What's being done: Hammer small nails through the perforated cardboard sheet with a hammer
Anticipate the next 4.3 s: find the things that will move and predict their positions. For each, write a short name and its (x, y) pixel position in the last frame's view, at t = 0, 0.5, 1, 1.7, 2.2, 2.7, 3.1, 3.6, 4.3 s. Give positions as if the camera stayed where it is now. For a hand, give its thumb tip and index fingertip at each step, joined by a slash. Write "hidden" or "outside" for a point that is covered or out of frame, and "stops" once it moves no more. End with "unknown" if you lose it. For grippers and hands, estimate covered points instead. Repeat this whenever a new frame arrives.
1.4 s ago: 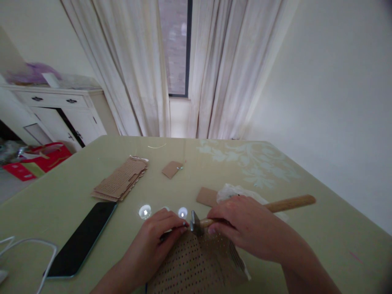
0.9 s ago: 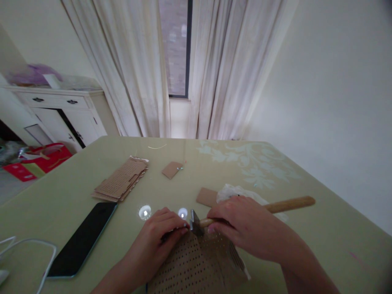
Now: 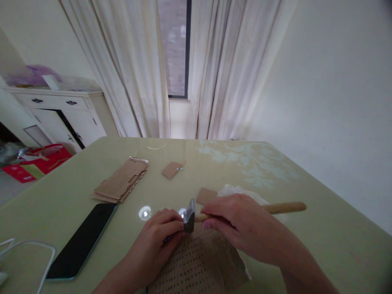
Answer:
wooden-handled hammer: (240, 212) (240, 211) (239, 213) (259, 223) (245, 219) (244, 219) (247, 223) stops
perforated cardboard sheet with red back: (197, 264) (198, 263) (200, 262) (201, 258) (207, 282) (200, 258) (201, 269) (211, 207) (193, 224)
left hand: (186, 229)/(191, 235) (186, 230)/(192, 235) (192, 245)/(190, 236) (182, 224)/(181, 232) (148, 241)/(156, 244) (157, 248)/(165, 256) (158, 250)/(168, 258) (170, 210)/(170, 208) (162, 201)/(165, 198)
right hand: (205, 221)/(208, 229) (205, 219)/(208, 227) (203, 223)/(205, 229) (231, 199)/(223, 192) (222, 208)/(215, 197) (218, 206)/(213, 195) (213, 228)/(214, 206) (208, 227)/(206, 241) (221, 220)/(217, 209)

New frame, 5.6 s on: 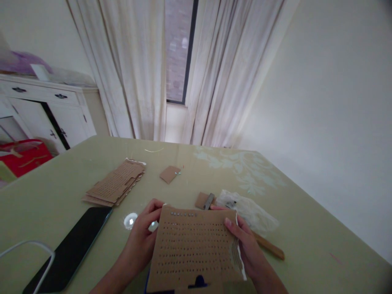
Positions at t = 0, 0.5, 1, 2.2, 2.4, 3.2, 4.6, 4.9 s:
perforated cardboard sheet with red back: (194, 249) (187, 252) (189, 246) (192, 247) (192, 253) (195, 252) (187, 256) (186, 257)
small metal nail: hidden hidden hidden hidden (171, 222) hidden (142, 204) (142, 204)
right hand: (225, 217)/(215, 209) (196, 217)/(192, 201) (178, 215)/(180, 219) (184, 216)/(191, 216) (181, 225)/(190, 225) (180, 219)/(190, 218) (180, 229)/(188, 227) (179, 228)/(187, 227)

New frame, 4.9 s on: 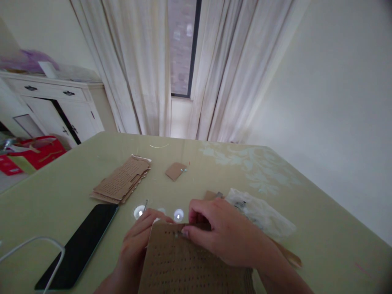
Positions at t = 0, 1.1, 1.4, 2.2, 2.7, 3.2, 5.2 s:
perforated cardboard sheet with red back: (194, 265) (189, 262) (198, 253) (183, 276) (185, 268) (188, 277) (174, 275)
small metal nail: hidden (145, 255) (144, 209) hidden hidden hidden hidden
left hand: (170, 235)/(175, 235) (142, 224)/(146, 222) (141, 201)/(141, 207) (174, 240)/(180, 234) (159, 220)/(169, 207) (170, 238)/(183, 235) (175, 231)/(178, 240)
right hand: (185, 233)/(194, 232) (189, 225)/(196, 228) (200, 216)/(204, 220) (190, 252)/(186, 247) (193, 231)/(193, 231) (188, 237)/(189, 237) (187, 251)/(180, 238)

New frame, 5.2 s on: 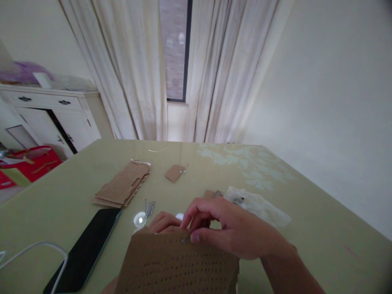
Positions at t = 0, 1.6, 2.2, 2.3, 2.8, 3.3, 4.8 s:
perforated cardboard sheet with red back: (179, 268) (190, 253) (191, 290) (191, 290) (218, 268) (206, 273) (198, 261)
small metal nail: hidden (170, 232) (150, 210) (150, 209) hidden hidden hidden
left hand: (178, 229)/(180, 238) (152, 234)/(163, 230) (148, 210)/(145, 217) (148, 210)/(145, 217) unknown
right hand: (190, 241)/(183, 231) (196, 217)/(190, 214) (188, 257)/(184, 259) (188, 258)/(184, 257) (211, 225)/(209, 226) (191, 244)/(196, 226) (185, 256)/(180, 221)

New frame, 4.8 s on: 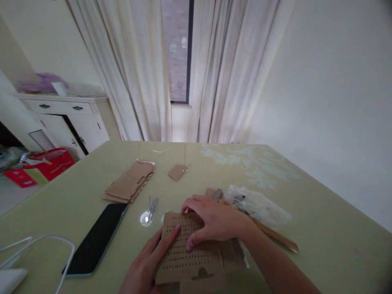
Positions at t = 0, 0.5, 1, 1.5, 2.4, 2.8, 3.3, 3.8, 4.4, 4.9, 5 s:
small metal nail: hidden hidden hidden hidden (150, 214) (157, 208) (167, 216) (172, 219) stops
left hand: (165, 267)/(176, 229) (150, 249)/(162, 219) (150, 215)/(149, 217) (146, 217)/(146, 223) (145, 217)/(143, 225) (157, 209)/(159, 206) (164, 217)/(164, 216) (168, 219)/(170, 220) (168, 220)/(171, 221) (170, 221)/(173, 222) (170, 222)/(173, 223)
right hand: (184, 247)/(181, 215) (184, 252)/(170, 219) (185, 250)/(179, 219) (186, 251)/(178, 219) (186, 252)/(179, 219) (185, 252)/(177, 220) (184, 253)/(178, 221) (184, 252)/(178, 220) (184, 253)/(178, 221) (185, 242)/(181, 216) (195, 209)/(194, 200)

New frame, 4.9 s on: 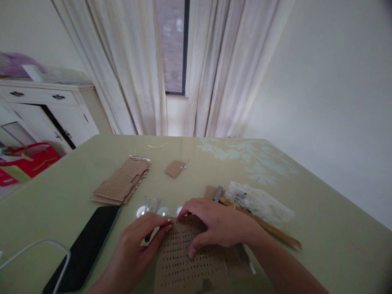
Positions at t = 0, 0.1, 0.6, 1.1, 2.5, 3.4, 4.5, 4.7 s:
wooden-handled hammer: (255, 220) (255, 220) (253, 219) (250, 217) (226, 219) (231, 220) (249, 205) (249, 205)
small metal nail: (171, 223) (172, 223) (172, 220) (173, 221) (172, 222) (171, 214) (156, 212) (163, 215)
left hand: (169, 225)/(173, 226) (169, 227)/(173, 228) (169, 224)/(174, 224) (170, 226)/(175, 224) (170, 227)/(177, 227) (168, 231)/(171, 213) (153, 210)/(157, 214) (158, 215)/(164, 218)
right hand: (187, 250)/(182, 219) (197, 212)/(195, 200) (224, 200)/(225, 201) (224, 206)/(228, 206) (194, 218)/(184, 217) (197, 215)/(186, 214) (210, 218)/(219, 205) (210, 217)/(219, 205)

